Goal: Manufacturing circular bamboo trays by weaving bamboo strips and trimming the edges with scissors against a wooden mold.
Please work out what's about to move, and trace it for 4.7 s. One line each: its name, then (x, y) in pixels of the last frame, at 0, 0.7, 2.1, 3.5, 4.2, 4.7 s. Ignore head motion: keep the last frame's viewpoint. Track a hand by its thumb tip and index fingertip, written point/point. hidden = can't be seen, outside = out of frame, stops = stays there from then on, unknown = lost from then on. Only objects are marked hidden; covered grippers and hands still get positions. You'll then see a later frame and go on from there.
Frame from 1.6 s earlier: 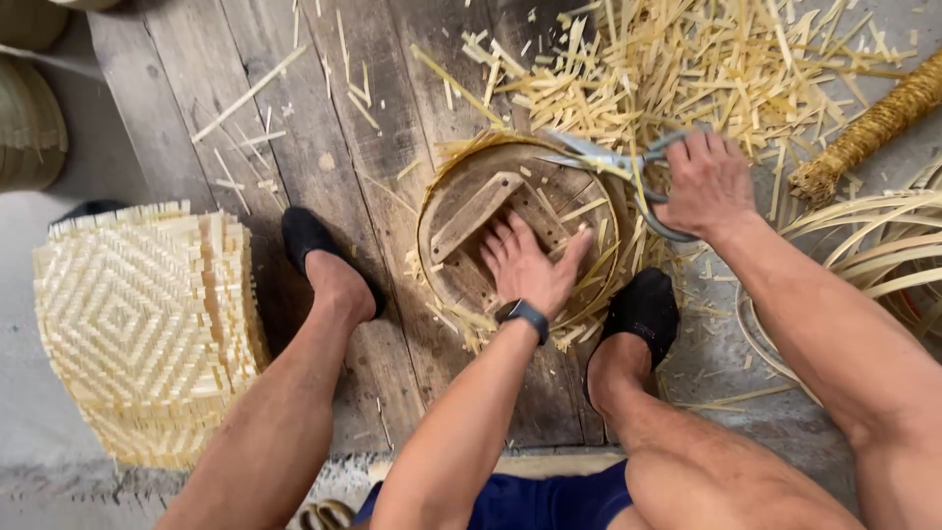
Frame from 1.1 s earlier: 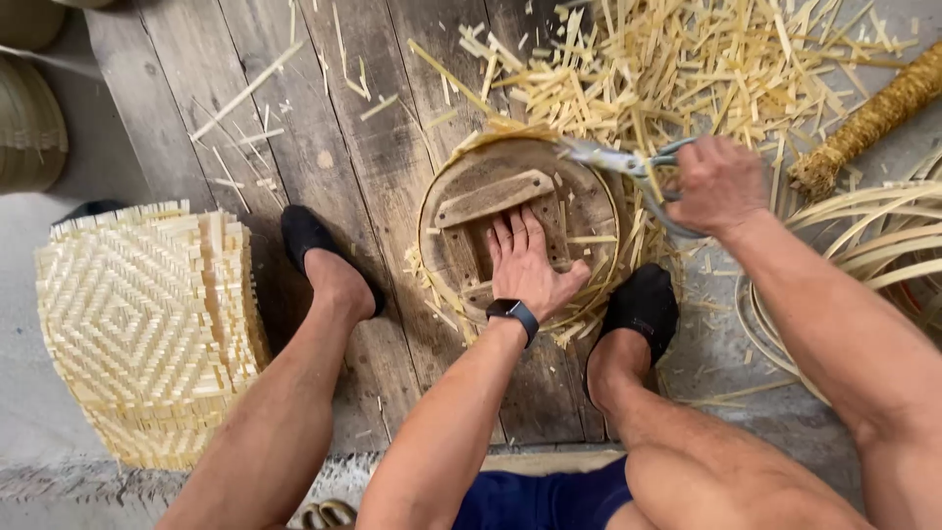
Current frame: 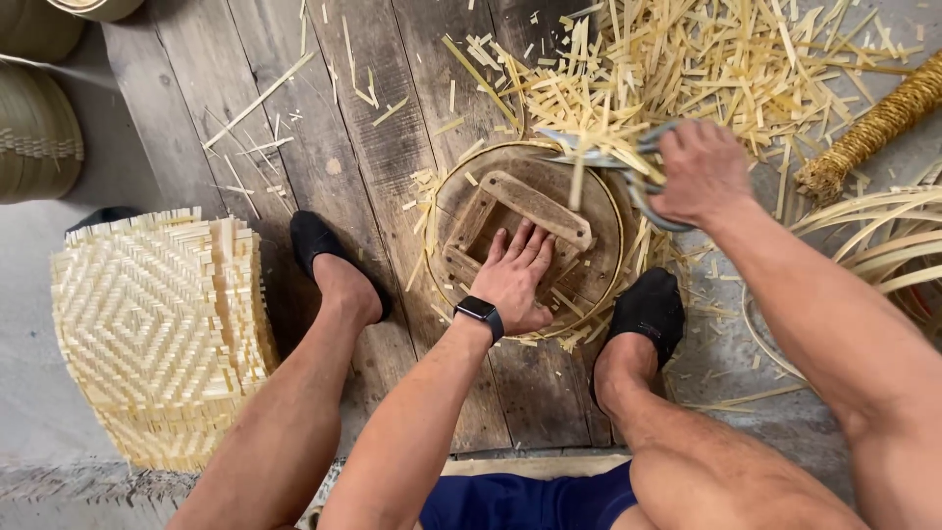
large metal scissors: (626, 162) (612, 163) (636, 157) (747, 134) stops
round wooden mold: (525, 240) (519, 244) (525, 244) (530, 262) stops
round bamboo tray: (525, 241) (519, 245) (524, 245) (524, 254) (532, 263) (537, 260)
left hand: (543, 312)/(545, 234) (509, 311)/(544, 254) (532, 317)/(562, 248) (569, 165)/(546, 166) (442, 230)/(441, 234) (450, 297)/(450, 296)
right hand: (641, 178)/(680, 150) (651, 170)/(665, 158) (664, 172)/(694, 170) (603, 230)/(612, 232) (659, 135)/(662, 134) (633, 274)/(638, 259)

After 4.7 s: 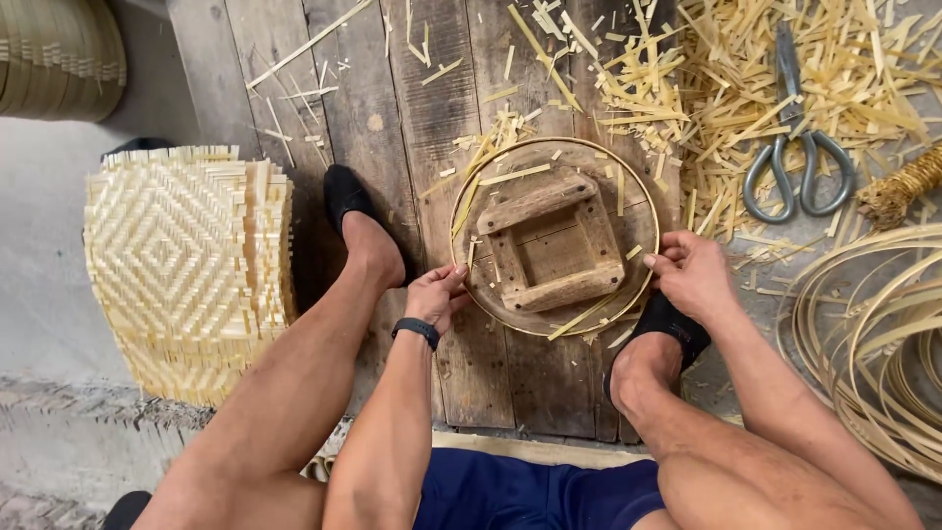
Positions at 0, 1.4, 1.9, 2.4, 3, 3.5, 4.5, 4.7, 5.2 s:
round wooden mold: (552, 238) (539, 165) (673, 249) (698, 258) (578, 194) (585, 183) stops
round bamboo tray: (553, 237) (477, 164) (457, 176) outside hidden hidden hidden hidden hidden
woven bamboo mat: (166, 250) (166, 250) (166, 250) (166, 250) (178, 280) (179, 266) (562, 180) (549, 176) (577, 139)
left hand: (461, 267)/(461, 266) (464, 270)/(440, 214) (376, 232)/(389, 220) (436, 142)/(428, 135) (281, 307)/(241, 307) (215, 293)/(210, 301) (466, 211)/(423, 200) (459, 199)/(435, 207) (510, 236)/(509, 239)
right hand: (649, 258)/(655, 245) (527, 229)/(539, 202) (792, 252)/(707, 210) (801, 250)/(729, 212) (701, 217)/(634, 210) (658, 239)/(628, 251) (688, 215)/(691, 213) (669, 218)/(690, 210) (562, 245)/(559, 192)

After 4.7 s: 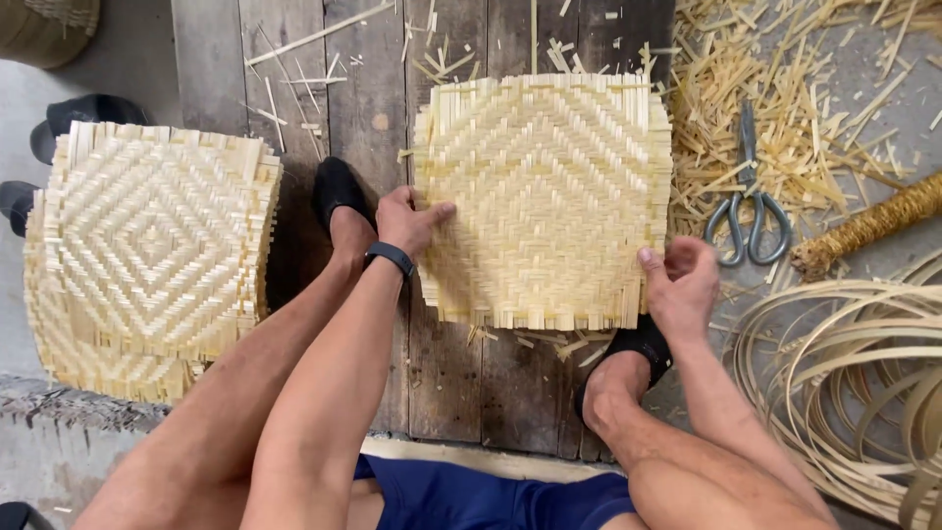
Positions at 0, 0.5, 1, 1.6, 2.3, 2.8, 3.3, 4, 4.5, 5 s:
woven bamboo mat: (540, 202) (577, 171) (538, 186) (521, 189) (515, 272) stops
bamboo hoop: hidden hidden hidden outside outside (624, 145) outside (653, 195) (582, 209) (551, 152)
left hand: (451, 210)/(425, 214) (512, 249)/(512, 251) (444, 190)/(425, 185) (440, 192)/(407, 166) (527, 148)/(559, 124) (426, 142)/(463, 139) (511, 244)/(550, 349) (358, 166)/(402, 200) (374, 134)/(395, 175) (374, 148)/(390, 180)
right hand: (639, 254)/(656, 250) (547, 265)/(550, 217) (540, 257)/(546, 207) outside outside (636, 371)/(642, 326) (562, 357)/(567, 357) outside (826, 219)/(821, 166) (768, 226)/(786, 151)

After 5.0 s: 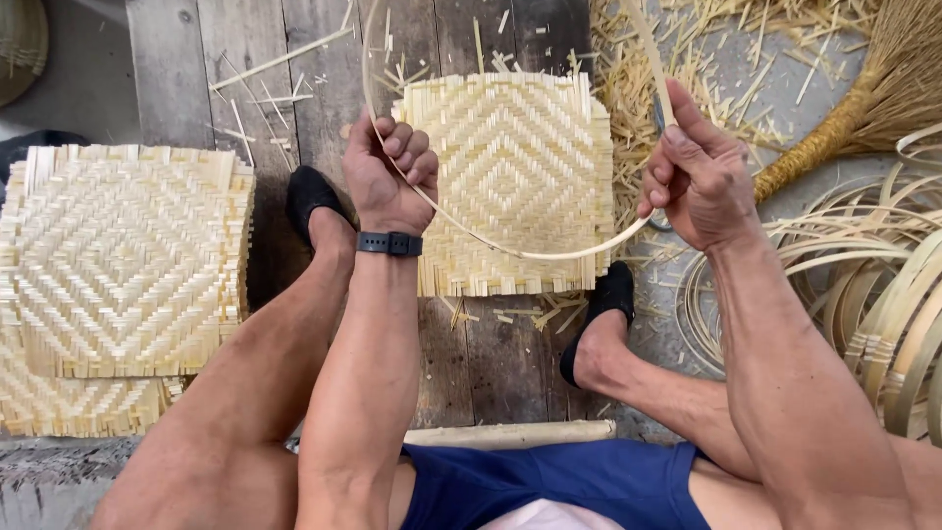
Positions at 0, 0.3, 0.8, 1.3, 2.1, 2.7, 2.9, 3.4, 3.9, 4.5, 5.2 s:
woven bamboo mat: (508, 184) (508, 184) (508, 184) (508, 184) (508, 184) (512, 130) (506, 115) (508, 166) (507, 179) (479, 182) (492, 190)
bamboo hoop: (518, 96) (513, 125) (504, 174) (505, 176) (504, 182) (513, 163) (508, 165) (509, 194) (506, 193) (479, 188) (491, 193)
left hand: (366, 110)/(383, 133) (380, 136)/(389, 123) (418, 201)/(406, 188) (418, 198)/(410, 196) (419, 204)/(409, 204) (502, 82)/(499, 83) (494, 85)/(496, 88) (495, 98)/(489, 116) (464, 94)/(452, 119) (368, 163)/(342, 162) (383, 176)/(402, 182)
right hand: (672, 133)/(673, 82) (628, 127)/(634, 87) (590, 177)/(595, 157) (589, 177)/(594, 168) (590, 184)/(595, 178) (473, 254)/(472, 198) (483, 166)/(491, 138) (529, 92)/(535, 106) (566, 120)/(563, 158) (708, 82)/(725, 109) (577, 176)/(575, 195)

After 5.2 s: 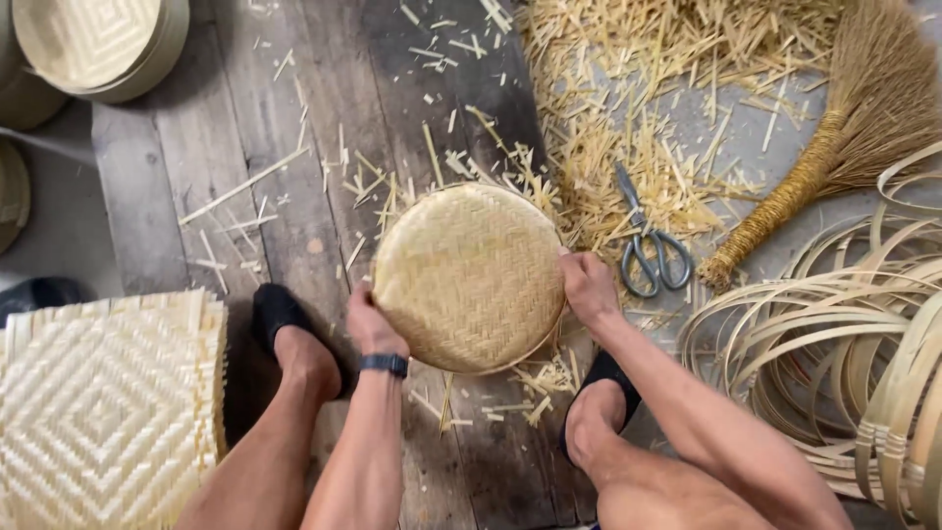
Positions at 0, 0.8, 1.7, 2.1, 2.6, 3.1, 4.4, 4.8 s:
large metal scissors: (645, 233) (627, 203) (578, 267) (589, 262) (577, 254) (547, 236) (587, 236) (584, 244)
round wooden mold: hidden (474, 279) (475, 291) (480, 292) (488, 298) (482, 294) (486, 285) (485, 285)
woven bamboo mat: (469, 277) (474, 282) (475, 294) (480, 294) (488, 300) (482, 296) (486, 287) (486, 287)
bamboo hoop: (469, 280) (474, 279) (475, 291) (480, 292) (488, 298) (482, 294) (486, 285) (485, 285)
left hand: (354, 278)/(377, 276) (510, 302)/(433, 253) (546, 308)/(482, 249) (534, 325)/(496, 253) (524, 351)/(520, 270) (494, 359)/(525, 284) (523, 353)/(508, 280) (496, 306)/(483, 286)
right hand: (561, 252)/(565, 267) (627, 254)/(648, 238) (578, 289)/(604, 263) (594, 275)/(618, 264) (577, 265)/(611, 249) (577, 246)/(593, 237) (597, 249)/(621, 239) (601, 255)/(614, 258)

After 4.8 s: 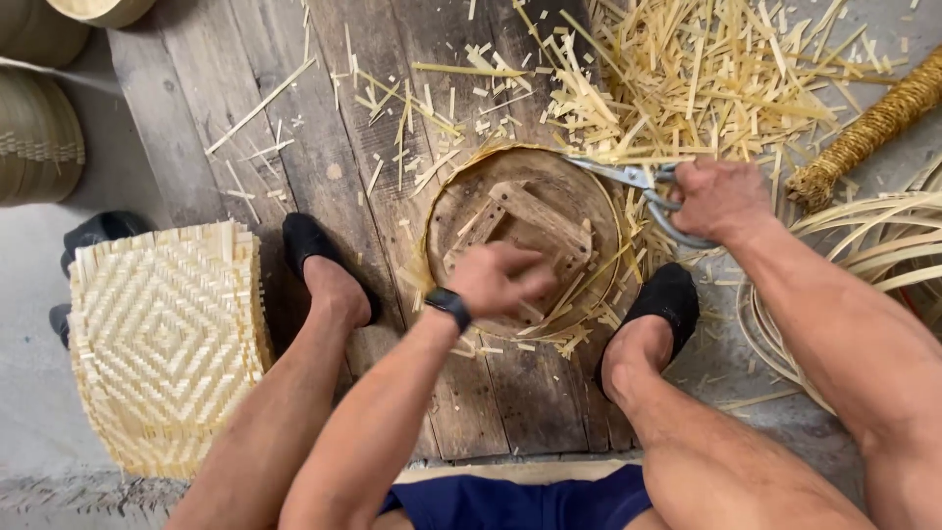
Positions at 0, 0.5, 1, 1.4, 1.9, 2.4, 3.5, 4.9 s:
large metal scissors: (648, 184) (624, 182) (615, 185) (626, 189) (631, 179) (637, 175) (604, 178) (721, 142)
left hand: (534, 266)/(522, 242) (470, 159)/(461, 169) (495, 192)/(441, 192) (569, 233)/(486, 198) (571, 258)/(513, 193) (556, 290)/(545, 206) (578, 278)/(525, 216) (550, 264)/(551, 240)
right hand: (670, 195)/(688, 198) (634, 210)/(672, 178) (634, 200)/(662, 177) (659, 196)/(677, 196) (660, 186)/(678, 187) (657, 181)/(681, 174) (631, 177)/(661, 166) (693, 187)/(752, 158)

